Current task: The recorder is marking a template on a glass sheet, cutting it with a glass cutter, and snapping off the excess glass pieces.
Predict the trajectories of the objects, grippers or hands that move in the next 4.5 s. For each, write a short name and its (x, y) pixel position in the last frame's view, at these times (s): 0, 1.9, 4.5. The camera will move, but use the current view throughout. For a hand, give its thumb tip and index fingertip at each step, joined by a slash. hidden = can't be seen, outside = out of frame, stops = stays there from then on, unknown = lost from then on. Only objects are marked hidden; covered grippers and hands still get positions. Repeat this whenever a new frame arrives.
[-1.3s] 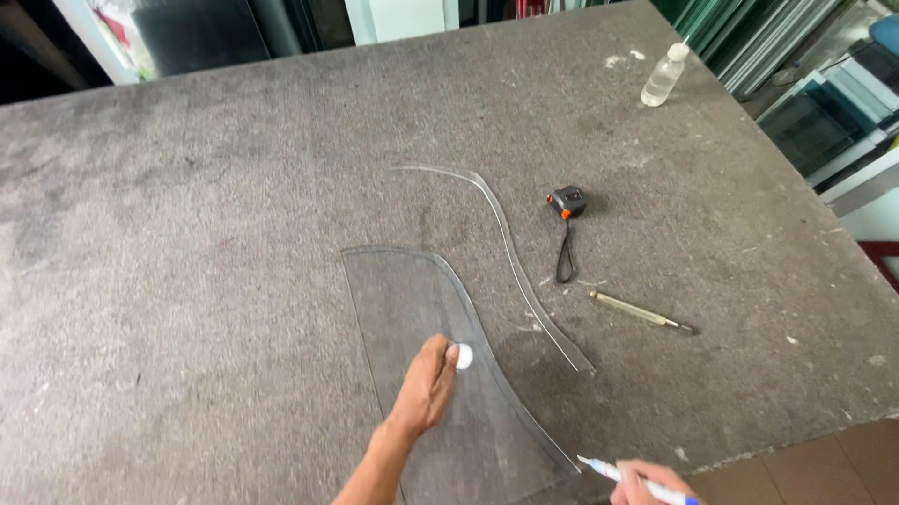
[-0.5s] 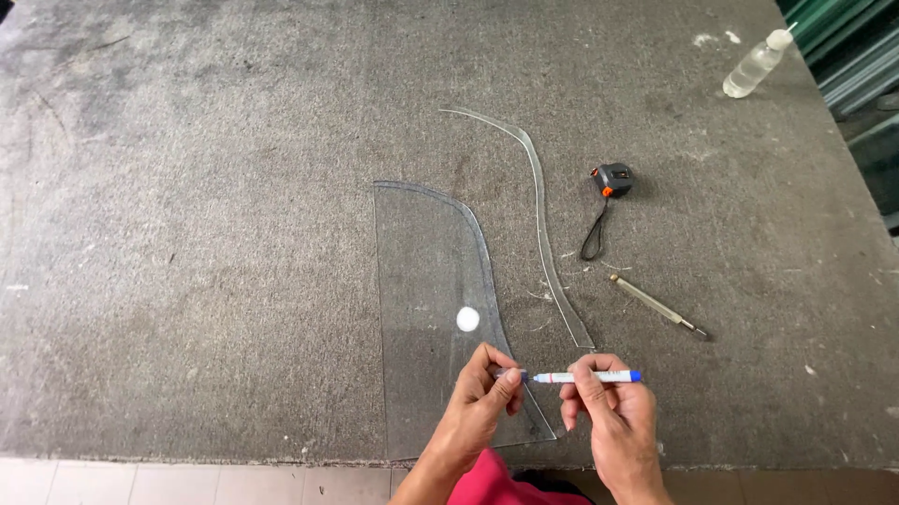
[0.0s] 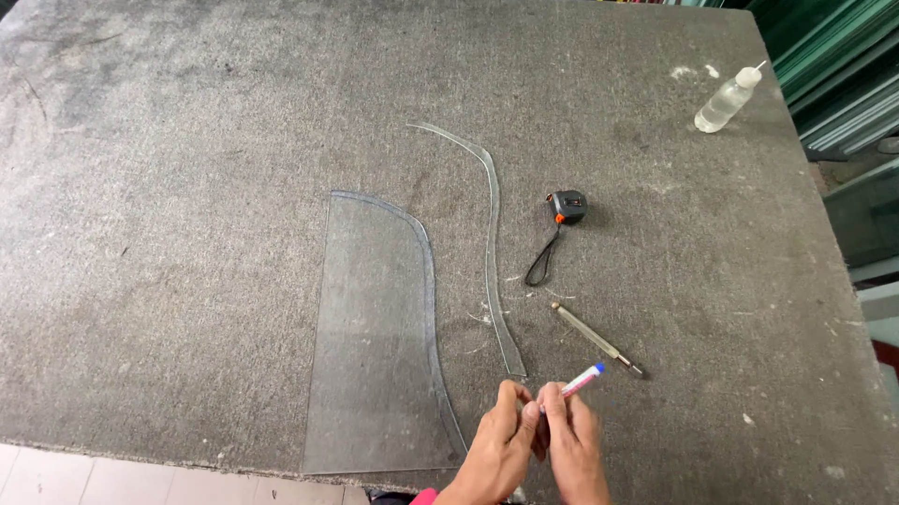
glass cutter with brass end: (597, 338) hidden (650, 380)
left hand: (533, 412)/(528, 420) (684, 388)/(672, 346) unknown

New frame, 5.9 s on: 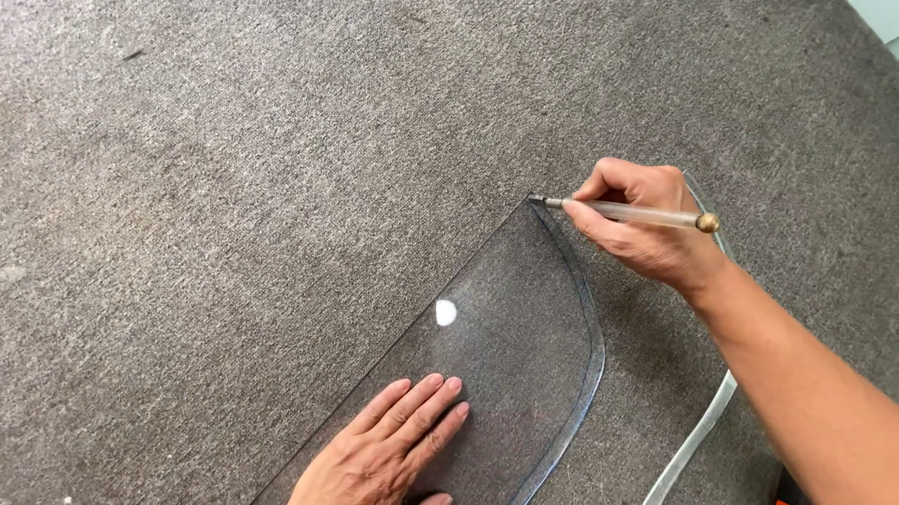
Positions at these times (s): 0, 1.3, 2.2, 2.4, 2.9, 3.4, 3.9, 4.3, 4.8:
glass cutter with brass end: (627, 212) (608, 216) (606, 215) (604, 216) (611, 224) (620, 240) (629, 257) (634, 271) (645, 288)
right hand: (565, 208)/(584, 210) (548, 207)/(569, 212) (548, 209)/(572, 215) (550, 211)/(573, 217) (555, 218)/(580, 225) (565, 229)/(589, 238) (572, 247)/(595, 255) (577, 256)/(602, 266) (588, 269)/(610, 279)

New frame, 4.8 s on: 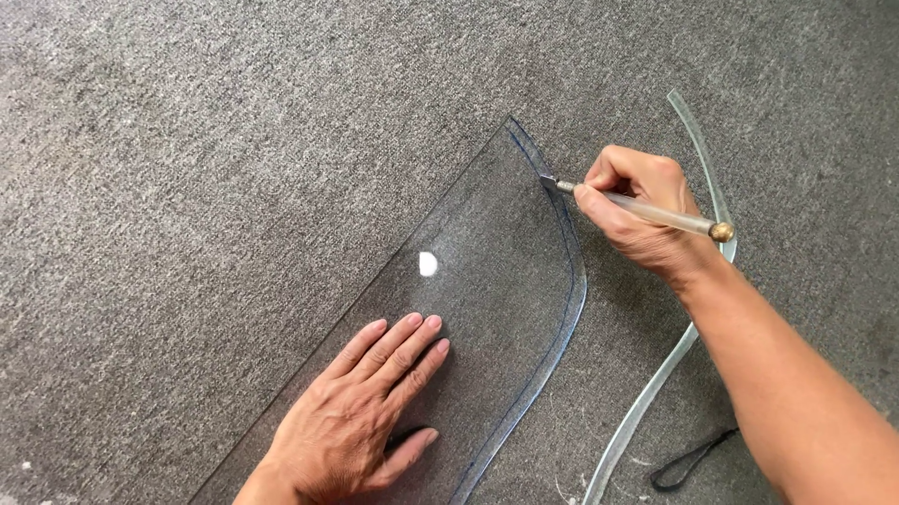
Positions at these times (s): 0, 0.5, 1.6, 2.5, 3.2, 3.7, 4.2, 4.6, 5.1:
glass cutter with brass end: (638, 208) (642, 223) (647, 286) (637, 342) (616, 356) (608, 371) (593, 394) (585, 408) (561, 429)
left hand: (436, 434)/(442, 338) (433, 432)/(442, 336) (424, 430)/(432, 331) (228, 300)/(183, 196) (237, 282)/(195, 186) (239, 280)/(197, 181) (238, 282)/(196, 183) (235, 285)/(192, 185) (228, 287)/(185, 188)
right hand: (576, 191)/(600, 201) (581, 201)/(602, 214) (593, 254)/(610, 268) (598, 298)/(612, 318) (587, 308)/(597, 332) (580, 322)/(587, 348) (566, 342)/(571, 366) (561, 357)/(563, 382) (544, 373)/(543, 401)

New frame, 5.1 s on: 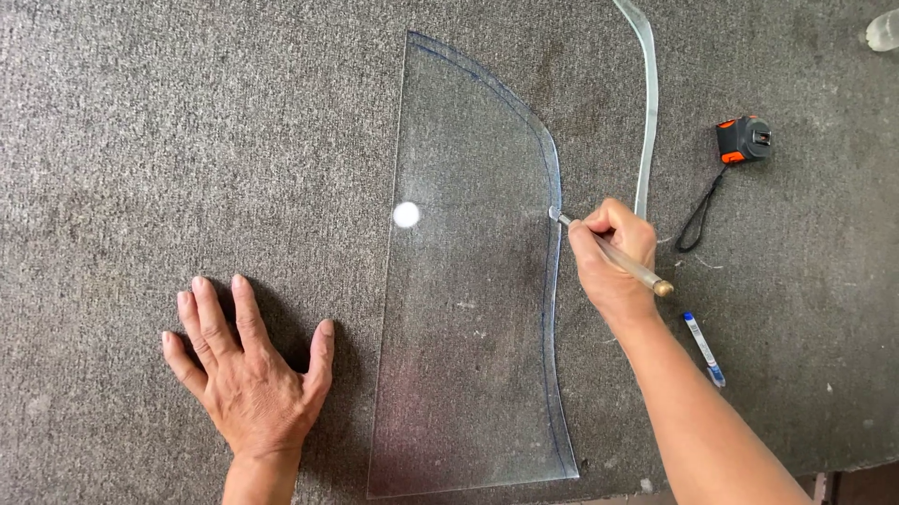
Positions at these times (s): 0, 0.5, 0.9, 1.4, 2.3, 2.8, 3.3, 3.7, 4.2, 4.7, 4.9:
glass cutter with brass end: (611, 251) (610, 279) (608, 305) (606, 342) (605, 407) (610, 440) (614, 464) (617, 487) outside outside outside
right hand: (576, 223)/(588, 242) (575, 249)/(587, 268) (573, 275)/(585, 294) (568, 307)/(579, 328) (567, 368)/(583, 392) (570, 395)/(588, 420) (573, 420)/(593, 444) (578, 443)/(597, 464) (585, 469)/(609, 490) outside outside

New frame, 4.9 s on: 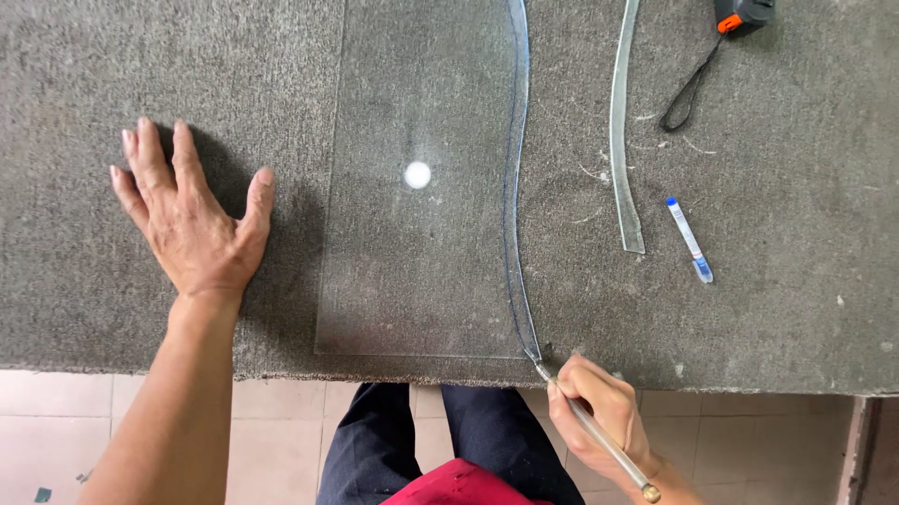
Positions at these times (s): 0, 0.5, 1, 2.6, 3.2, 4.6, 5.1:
glass cutter with brass end: (593, 426) (623, 321) (768, 207) hidden hidden (837, 132) (837, 132)
right hand: (554, 386)/(579, 401) (593, 331)/(597, 337) (738, 209)/(742, 196) (880, 248)/(870, 253) (813, 235)/(806, 224) unknown

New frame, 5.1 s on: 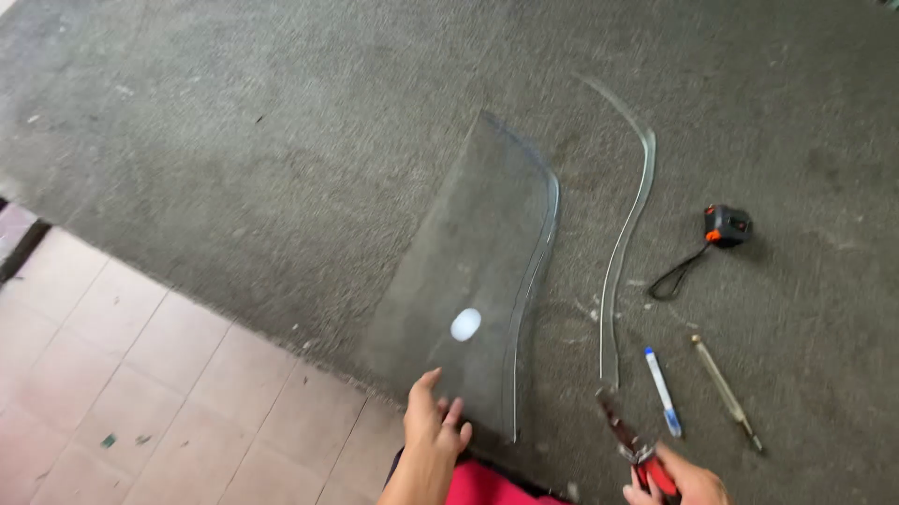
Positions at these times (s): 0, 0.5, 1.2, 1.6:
glass sheet with curved edge: (469, 281) (471, 291) (477, 297) (476, 297)
red-handled pliers: hidden (601, 465) (591, 472) (577, 465)
left hand: (437, 368)/(440, 374) (434, 392)/(451, 407) (431, 402)/(448, 414) (431, 404)/(450, 414)

